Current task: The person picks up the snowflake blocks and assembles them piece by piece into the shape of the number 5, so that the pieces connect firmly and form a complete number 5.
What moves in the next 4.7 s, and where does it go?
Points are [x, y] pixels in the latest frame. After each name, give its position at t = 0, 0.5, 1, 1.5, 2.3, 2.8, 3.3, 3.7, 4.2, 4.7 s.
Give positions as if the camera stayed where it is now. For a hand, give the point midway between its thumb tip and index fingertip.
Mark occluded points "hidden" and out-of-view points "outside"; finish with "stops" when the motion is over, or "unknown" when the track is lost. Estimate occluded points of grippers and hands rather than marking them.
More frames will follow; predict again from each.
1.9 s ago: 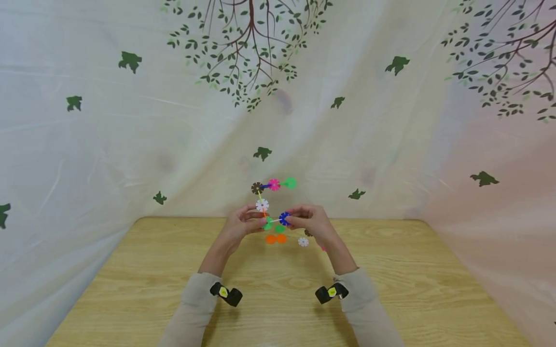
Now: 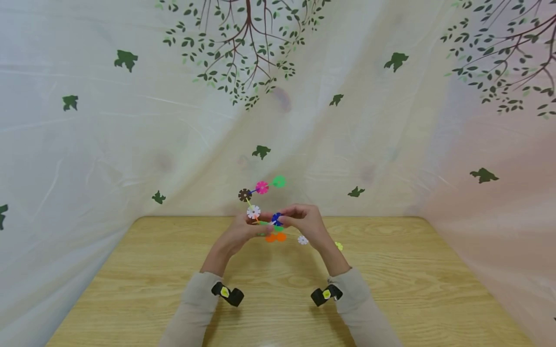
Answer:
blue snowflake block: [277, 219] [274, 218] [271, 216] [270, 215] [270, 218] [270, 217] [271, 217] [269, 215] stops
yellow snowflake block: [339, 246] [339, 246] [339, 246] [339, 246] [336, 247] [336, 245] [309, 229] [284, 216] [278, 215] [277, 215]
left hand: [276, 224] [274, 223] [270, 223] [269, 222] [270, 223] [270, 223] [270, 225] [268, 222] [268, 221] [268, 215]
right hand: [280, 216] [283, 215] [311, 229] [334, 245] [337, 248] [336, 244] [310, 227] [287, 216] [281, 215] [278, 216]

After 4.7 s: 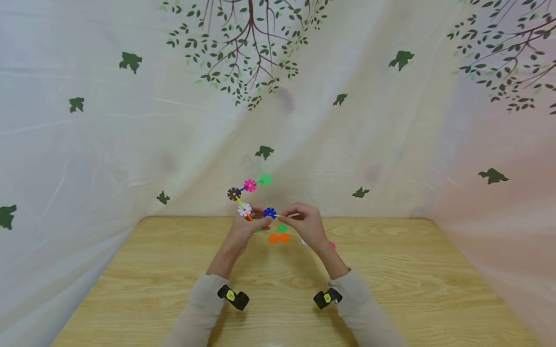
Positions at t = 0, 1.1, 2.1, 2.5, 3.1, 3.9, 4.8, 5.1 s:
multicolored snowflake block chain: [245, 210] [246, 208] [248, 224] [258, 233] [268, 259] stops
blue snowflake block: [269, 213] [269, 212] [271, 221] [281, 225] [285, 246] stops
yellow snowflake block: [279, 216] [277, 215] [282, 218] [290, 223] [292, 241] [289, 241] stops
left hand: [271, 215] [270, 214] [251, 198] [258, 208] [258, 235] [281, 234] [286, 241] [287, 242]
right hand: [281, 217] [279, 217] [281, 218] [290, 224] [294, 242] [291, 242] [296, 233] [319, 233]

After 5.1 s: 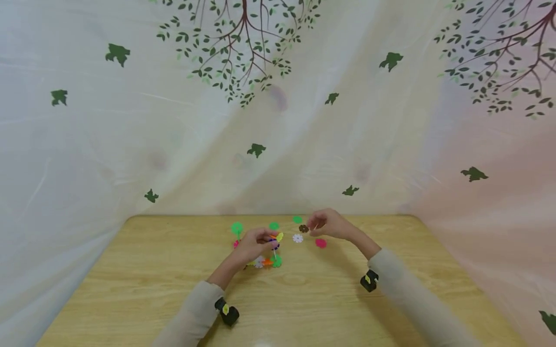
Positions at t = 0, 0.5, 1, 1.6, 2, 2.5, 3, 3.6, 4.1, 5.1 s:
multicolored snowflake block chain: [259, 261] [259, 262] [260, 260] [259, 261] [260, 261] [259, 262] [257, 265] [251, 264] stops
pink snowflake block: [321, 243] [321, 243] [320, 243] [302, 227] [289, 224] [286, 227] [283, 230] [280, 234] stops
right hand: [310, 231] [321, 243] [320, 244] [301, 226] [289, 223] [286, 227] [283, 229] [280, 234] stops

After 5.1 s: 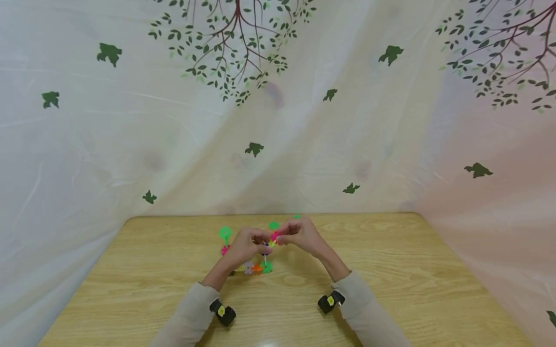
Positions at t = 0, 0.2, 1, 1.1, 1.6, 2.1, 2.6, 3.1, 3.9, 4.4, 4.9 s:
multicolored snowflake block chain: [248, 268] [249, 269] [252, 271] [252, 272] [253, 273] [253, 272] [254, 272] [256, 273] [258, 275] stops
white snowflake block: [297, 238] [297, 238] [297, 238] [297, 238] [297, 239] [298, 240] [289, 230] [283, 229] stops
left hand: [275, 244] [275, 241] [271, 234] [271, 235] [273, 236] [272, 236] stops
right hand: [276, 237] [277, 235] [297, 232] [298, 234] [297, 240] [299, 240] [289, 229] [285, 229] stops

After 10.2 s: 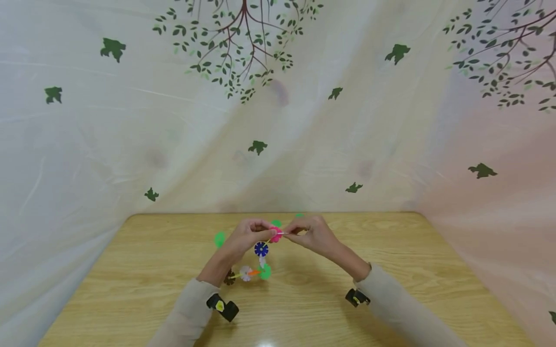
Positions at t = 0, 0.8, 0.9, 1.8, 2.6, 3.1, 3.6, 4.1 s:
yellow snowflake block: [268, 242] [266, 241] [266, 241] [261, 238] [259, 237] stops
pink snowflake block: [275, 234] [271, 233] [271, 233] [265, 230] [265, 230] [262, 226] stops
white snowflake block: [281, 233] [280, 230] [279, 230] [274, 227] [273, 225] stops
brown snowflake block: hidden [306, 228] [306, 228] [306, 226] [309, 232] [309, 236] [290, 225] [280, 220]
left hand: [277, 233] [274, 231] [273, 230] [271, 227] [270, 227] [268, 224] stops
right hand: [284, 235] [294, 222] [297, 220] [306, 225] [309, 232] [308, 236] [289, 223] [280, 218]

